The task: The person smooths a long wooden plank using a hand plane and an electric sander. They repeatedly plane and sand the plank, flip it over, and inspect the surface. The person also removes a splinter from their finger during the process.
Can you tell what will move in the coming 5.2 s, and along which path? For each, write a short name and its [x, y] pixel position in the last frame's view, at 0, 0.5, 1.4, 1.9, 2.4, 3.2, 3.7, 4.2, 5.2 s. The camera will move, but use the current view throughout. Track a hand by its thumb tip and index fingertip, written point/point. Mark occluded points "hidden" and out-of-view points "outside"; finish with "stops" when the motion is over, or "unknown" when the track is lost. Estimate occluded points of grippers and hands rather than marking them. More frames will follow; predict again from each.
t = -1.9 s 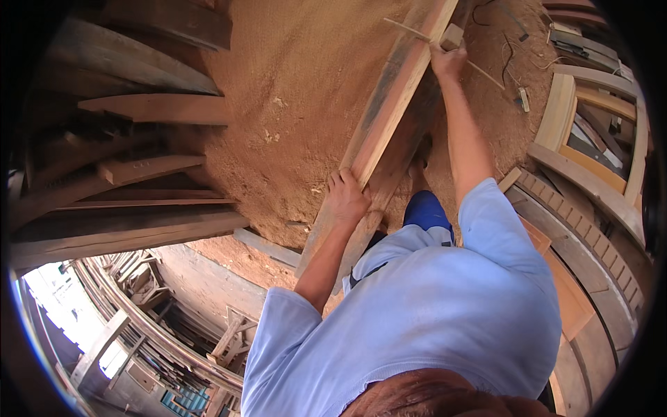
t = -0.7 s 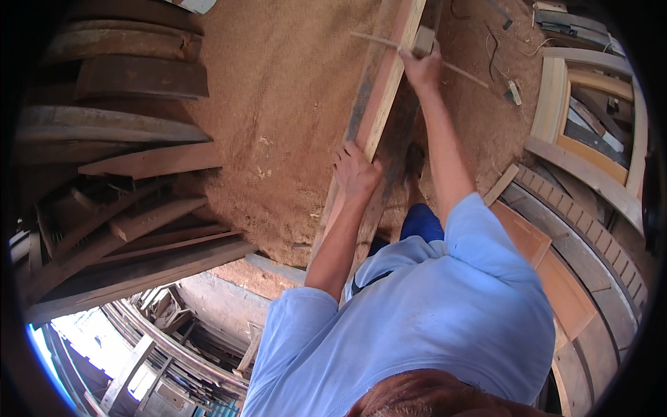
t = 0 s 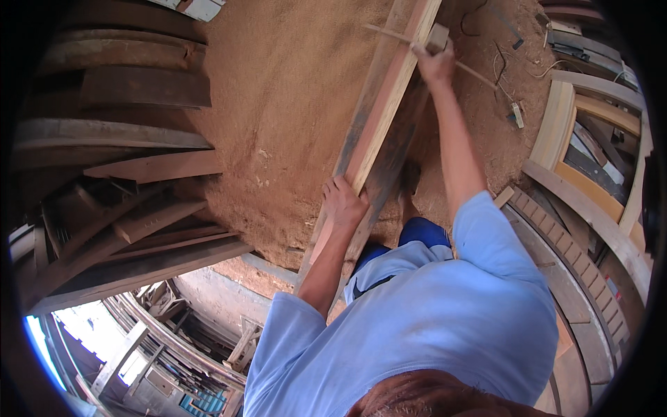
wooden marking gauge (block with rod): [437, 40] [448, 13] outside [450, 14] outside outside outside outside outside
long wooden plank: [388, 99] [390, 101] [414, 53] [412, 63] [413, 53] [425, 23] [430, 23] outside outside
left hand: [361, 189]/[343, 179] [362, 193]/[344, 184] [404, 107]/[382, 94] [400, 119]/[377, 105] [404, 92]/[369, 81] [434, 31]/[415, 15] [434, 42]/[413, 22] outside outside
right hand: [415, 44]/[439, 36] [425, 16]/[448, 9] outside [431, 12]/[453, 8] outside outside outside outside outside

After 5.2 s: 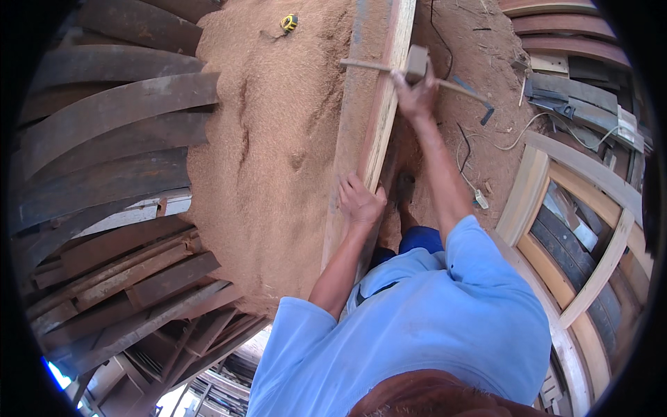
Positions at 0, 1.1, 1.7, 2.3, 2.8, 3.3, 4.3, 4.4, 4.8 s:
wooden marking gauge (block with rod): [416, 64] [433, 1] outside outside outside outside [464, 89] [464, 88] [454, 92]
long wooden plank: [368, 182] [378, 158] [387, 113] [390, 95] [394, 90] [393, 84] [364, 154] [366, 156] [350, 152]
left hand: [377, 187]/[353, 174] [376, 195]/[355, 184] [408, 80]/[374, 62] [407, 83]/[382, 68] [405, 91]/[380, 75] [406, 94]/[381, 79] [365, 243]/[340, 234] [365, 242]/[341, 232] [344, 222]/[314, 211]
right hand: [392, 73]/[413, 58] [410, 7]/outside [407, 0]/outside outside outside outside [458, 82]/[468, 89] [457, 80]/[466, 87] [450, 85]/[459, 88]

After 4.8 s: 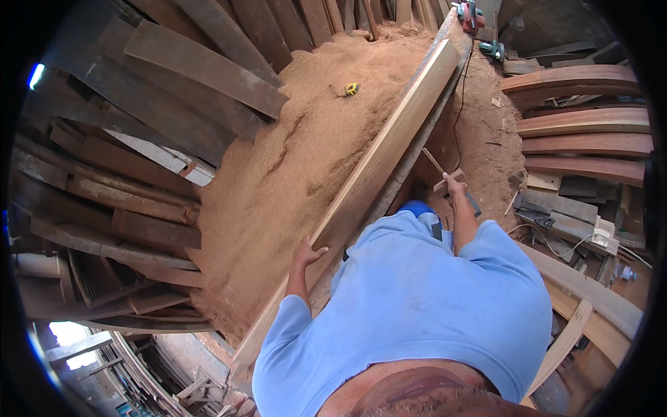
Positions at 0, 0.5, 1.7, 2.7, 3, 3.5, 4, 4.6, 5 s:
wooden marking gauge (block with rod): [448, 180] [470, 188] [396, 129] [415, 146] [409, 143] [403, 139] [355, 147] [346, 148] [346, 148]
long wooden plank: [354, 198] [365, 172] [358, 182] [366, 193] [372, 201] [367, 200] [365, 192] [358, 200] [359, 199]
left hand: [328, 249]/[309, 232] [324, 238]/[310, 227] [363, 260]/[329, 239] [371, 232]/[348, 199] [374, 243]/[355, 206] [362, 242]/[355, 204] [354, 233]/[351, 207] [348, 232]/[335, 217] [348, 246]/[331, 220]
right hand: [446, 173]/[453, 179] [464, 179]/[469, 185] [388, 129]/[392, 129] [407, 146]/[412, 150] [402, 145]/[406, 148] [392, 141]/[396, 141] [349, 157]/[356, 148] [340, 158]/[351, 149] [340, 157]/[350, 148]

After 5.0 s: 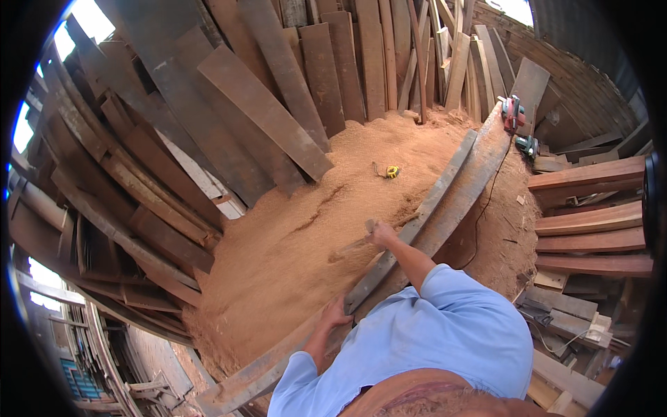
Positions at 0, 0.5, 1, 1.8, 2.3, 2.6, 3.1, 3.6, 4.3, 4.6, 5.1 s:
wooden marking gauge (block with rod): [373, 229] [398, 224] [398, 212] [486, 228] [530, 240] [519, 195] [483, 142] [450, 153] [456, 176] [438, 198] [434, 204]
long wooden plank: [373, 278] [395, 273] [384, 276] [410, 252] [420, 236] [427, 229] [436, 227] [422, 243] [429, 236] stops
left hand: [352, 318]/[343, 291] [364, 311]/[358, 291] [349, 307]/[346, 302] [418, 248]/[402, 224] [421, 244]/[404, 228] [419, 251]/[404, 235] [423, 257]/[408, 240] [474, 193]/[462, 216] [483, 164]/[475, 183] [481, 166]/[472, 189] [473, 174]/[469, 187]
right hand: [366, 236]/[377, 230] [390, 232]/[400, 228] [391, 212]/[395, 208] [479, 229]/[483, 224] [524, 239]/[524, 240] [513, 197]/[516, 195] [482, 148]/[482, 145] [458, 160]/[443, 154] [465, 181]/[446, 181] [450, 202]/[428, 202] [448, 208]/[424, 208]

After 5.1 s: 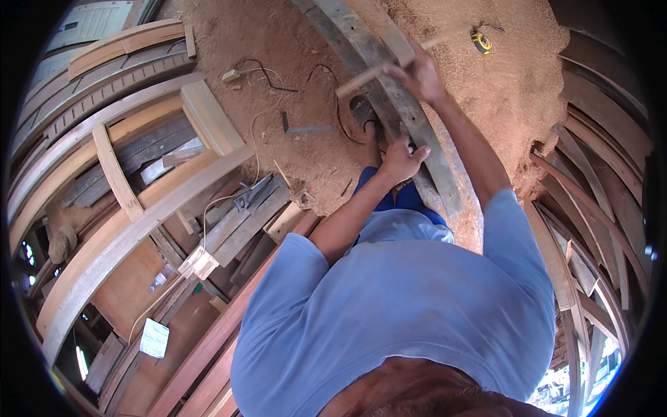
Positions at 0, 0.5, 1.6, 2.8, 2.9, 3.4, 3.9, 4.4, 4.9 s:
wooden marking gauge (block with rod): [400, 52] [385, 27] outside outside outside outside outside outside outside
long wooden plank: [351, 31] [333, 7] outside outside outside outside outside outside outside
left hand: [430, 149]/[416, 137] [403, 94]/[385, 85] [372, 45]/[340, 30] [353, 31]/[331, 25] [353, 31]/[331, 24] [353, 26]/[331, 19] [358, 40]/[337, 33] outside outside
right hand: [387, 71]/[399, 34] [373, 46]/[381, 11] outside outside outside outside outside outside outside

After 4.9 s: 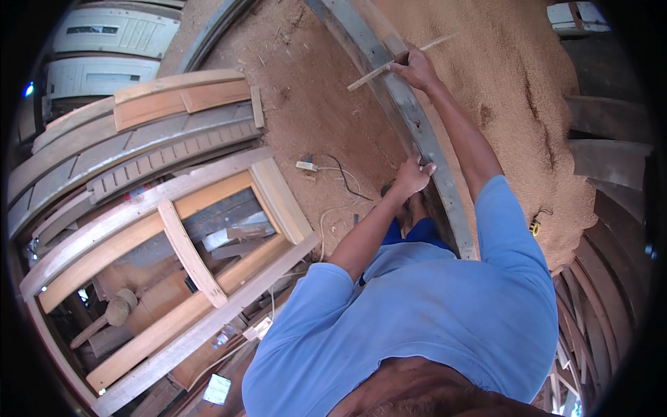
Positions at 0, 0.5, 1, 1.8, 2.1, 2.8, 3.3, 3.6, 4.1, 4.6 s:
wooden marking gauge (block with rod): [398, 52] [408, 66] [380, 24] outside outside outside outside outside outside [378, 23]
long wooden plank: [419, 130] [419, 130] [409, 111] [395, 84] [392, 79] [376, 54] [361, 34] [359, 30] [366, 38] [405, 101]
left hand: [432, 167]/[415, 149] [418, 120]/[406, 113] [402, 99]/[387, 88] [391, 85]/[370, 69] [377, 62]/[372, 60] [358, 40]/[353, 43] [344, 20]/[338, 20] [346, 23]/[336, 21] [345, 20]/[342, 25] [371, 97]/[376, 102]
right hand: [388, 65]/[399, 42] [397, 76]/[408, 48] [370, 35]/[379, 15] [344, 6]/outside [347, 9]/outside outside outside outside outside [373, 33]/[382, 17]

